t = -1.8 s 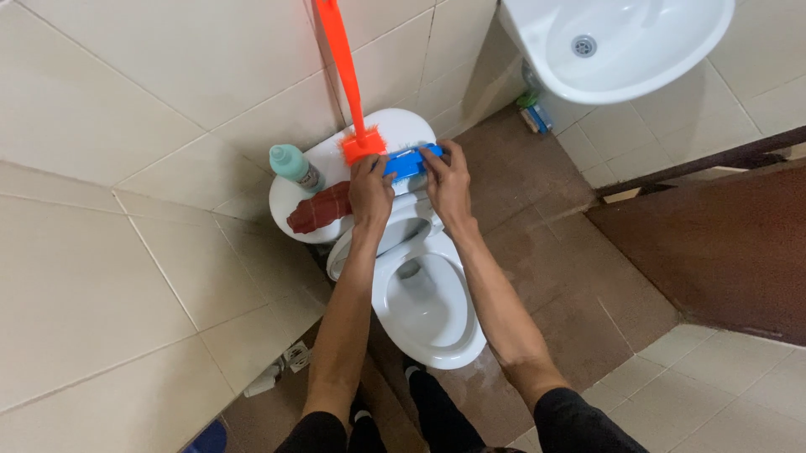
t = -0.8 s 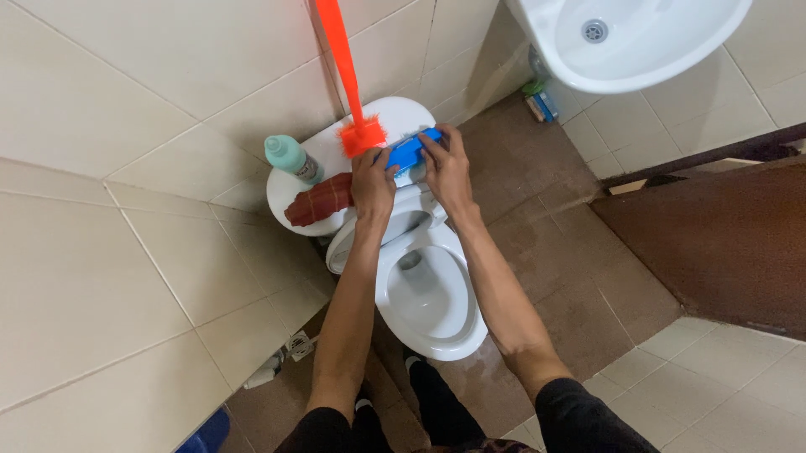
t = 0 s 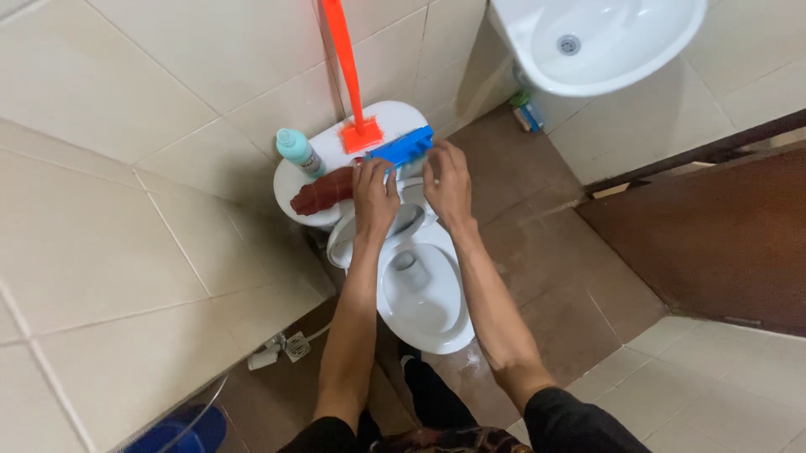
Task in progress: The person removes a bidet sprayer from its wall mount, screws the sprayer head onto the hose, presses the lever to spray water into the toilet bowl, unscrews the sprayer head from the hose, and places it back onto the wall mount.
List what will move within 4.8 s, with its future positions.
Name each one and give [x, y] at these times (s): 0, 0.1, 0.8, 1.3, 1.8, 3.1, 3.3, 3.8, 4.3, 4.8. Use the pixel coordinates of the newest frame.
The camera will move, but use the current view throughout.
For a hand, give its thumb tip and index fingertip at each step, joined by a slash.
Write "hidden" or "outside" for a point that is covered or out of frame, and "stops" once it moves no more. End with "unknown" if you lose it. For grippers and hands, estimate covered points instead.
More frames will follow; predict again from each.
left hand: [392, 173]/[391, 165] [395, 188]/[394, 177] [408, 389]/[400, 365] outside outside outside outside outside outside outside
right hand: [427, 162]/[430, 150] [430, 176]/[434, 164] [462, 393]/[507, 356] outside outside outside outside outside outside outside

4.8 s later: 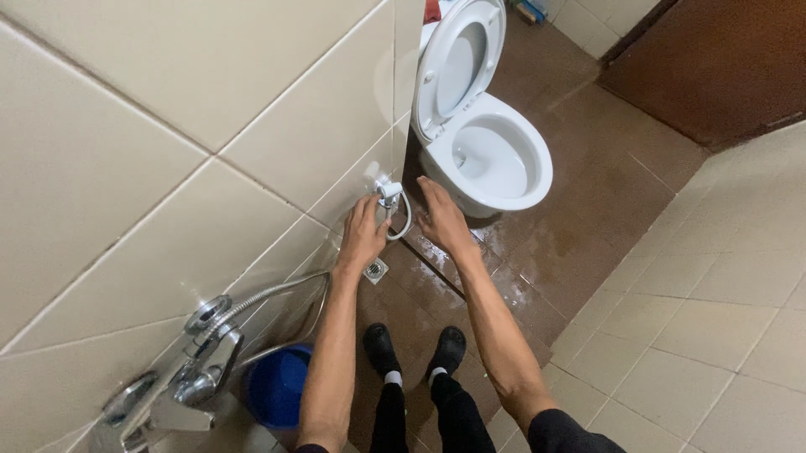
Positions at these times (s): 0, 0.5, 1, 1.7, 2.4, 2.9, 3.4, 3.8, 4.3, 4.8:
white bidet sprayer with hose: [390, 194] [390, 194] [386, 200] [393, 202] [428, 204] [448, 216] [460, 220] [495, 193] [515, 171] [519, 127]
left hand: [389, 223]/[377, 195] [390, 216]/[377, 190] [388, 210]/[377, 186] [388, 208]/[383, 188] [426, 218]/[431, 195] [450, 252]/[454, 225] [474, 271]/[474, 242] [534, 239]/[531, 209] [572, 201]/[559, 188] [578, 128]/[566, 100]
right hand: [417, 218]/[421, 177] [409, 209]/[408, 176] [397, 203]/[392, 177] [403, 201]/[397, 183] [449, 217]/[447, 201] [471, 256]/[475, 236] [483, 279]/[494, 259] [540, 256]/[555, 237] [574, 219]/[588, 208] [576, 139]/[587, 131]

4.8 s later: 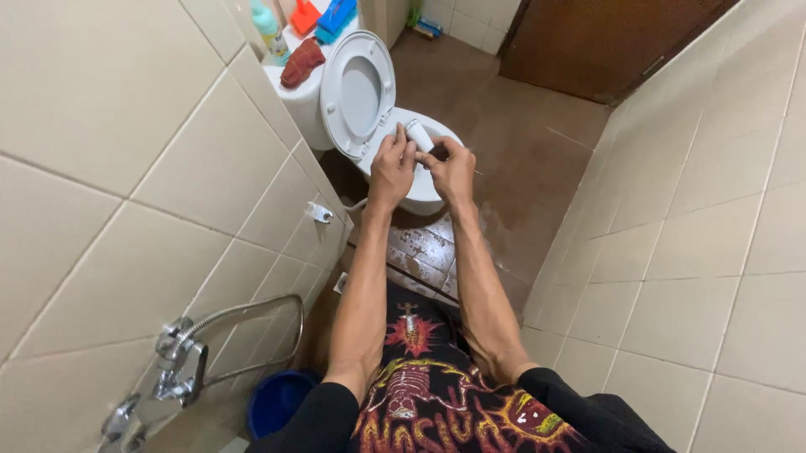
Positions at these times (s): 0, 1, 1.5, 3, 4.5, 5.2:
white bidet sprayer with hose: [418, 138] [404, 112] [406, 119] [426, 95] [413, 66] [405, 61]
left hand: [412, 144]/[402, 123] [415, 119]/[390, 93] [415, 125]/[392, 102] [435, 93]/[417, 87] [418, 65]/[411, 64] [410, 60]/[399, 55]
right hand: [417, 152]/[426, 143] [414, 130]/[414, 117] [410, 143]/[405, 133] [432, 114]/[422, 113] [420, 78]/[412, 88] [411, 73]/[408, 87]

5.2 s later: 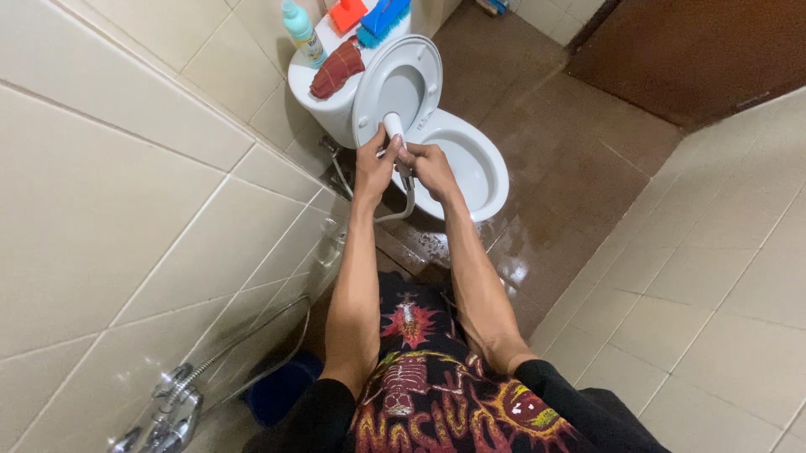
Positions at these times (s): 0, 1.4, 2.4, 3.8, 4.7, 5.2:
white bidet sprayer with hose: [395, 132] [397, 60] [405, 51] [444, 44] [457, 64] [459, 85]
left hand: [399, 137]/[390, 121] [400, 58]/[394, 54] [408, 49]/[395, 44] [447, 43]/[448, 41] [459, 64]/[461, 68] [462, 83]/[463, 87]
right hand: [399, 148]/[395, 158] [402, 70]/[398, 82] [409, 61]/[407, 75] [446, 54]/[442, 68] [458, 74]/[453, 88] [460, 94]/[456, 105]

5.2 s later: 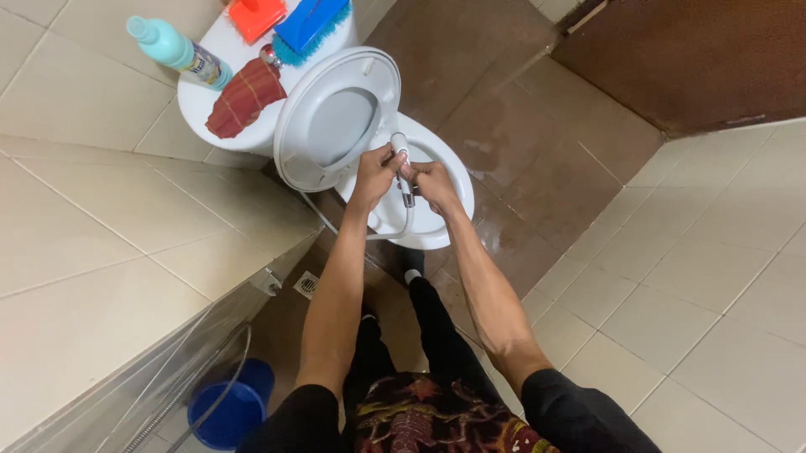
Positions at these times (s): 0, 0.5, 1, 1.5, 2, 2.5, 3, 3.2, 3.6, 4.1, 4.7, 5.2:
white bidet sprayer with hose: [402, 152] [403, 161] [400, 151] [367, 142] [329, 146] [302, 153] [281, 166] [277, 171] [275, 191] [274, 218] [271, 262] [271, 250]
left hand: [405, 154]/[407, 155] [406, 163]/[409, 162] [403, 153]/[406, 152] [370, 146]/[372, 139] [329, 149]/[334, 142] [303, 158]/[306, 148] [283, 172]/[285, 161] [278, 177]/[278, 165] [275, 197]/[277, 193] [273, 226]/[274, 214] [270, 276]/[272, 256] [271, 261]/[270, 246]
right hand: [402, 165]/[399, 175] [404, 173]/[399, 182] [401, 165]/[397, 177] [371, 157]/[368, 169] [333, 163]/[332, 173] [308, 169]/[308, 178] [288, 182]/[294, 193] [285, 187]/[290, 198] [286, 206]/[290, 213] [283, 232]/[288, 237] [281, 277]/[286, 277] [282, 265]/[288, 264]

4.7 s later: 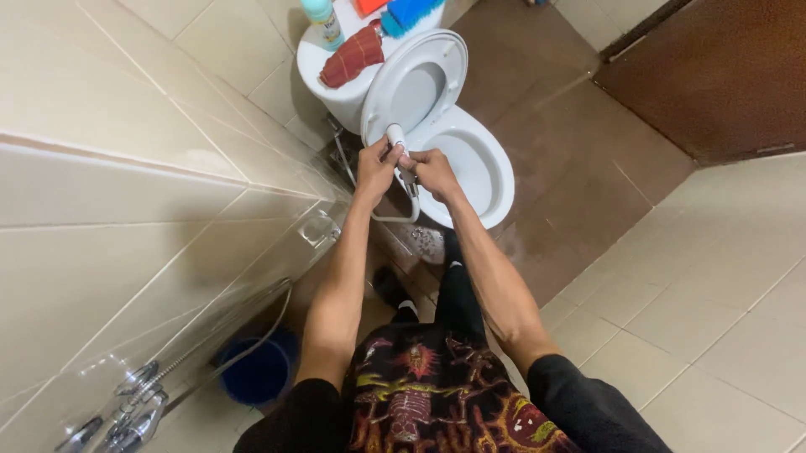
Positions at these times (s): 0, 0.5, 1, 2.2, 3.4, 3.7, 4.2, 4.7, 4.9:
white bidet sprayer with hose: [398, 142] [397, 135] [395, 143] [405, 195] [416, 203] [414, 204] [404, 203] [394, 189] [390, 181]
left hand: [401, 147]/[401, 136] [401, 138]/[397, 132] [399, 146]/[393, 136] [408, 197]/[402, 188] [419, 204]/[416, 197] [417, 205]/[412, 199] [407, 206]/[402, 197] [398, 192]/[392, 183] [394, 183]/[388, 173]
right hand: [402, 158]/[400, 164] [403, 150]/[402, 156] [400, 157]/[397, 158] [410, 206]/[409, 207] [419, 213]/[419, 216] [417, 214]/[418, 219] [410, 215]/[411, 216] [401, 202]/[400, 201] [398, 194]/[397, 195]

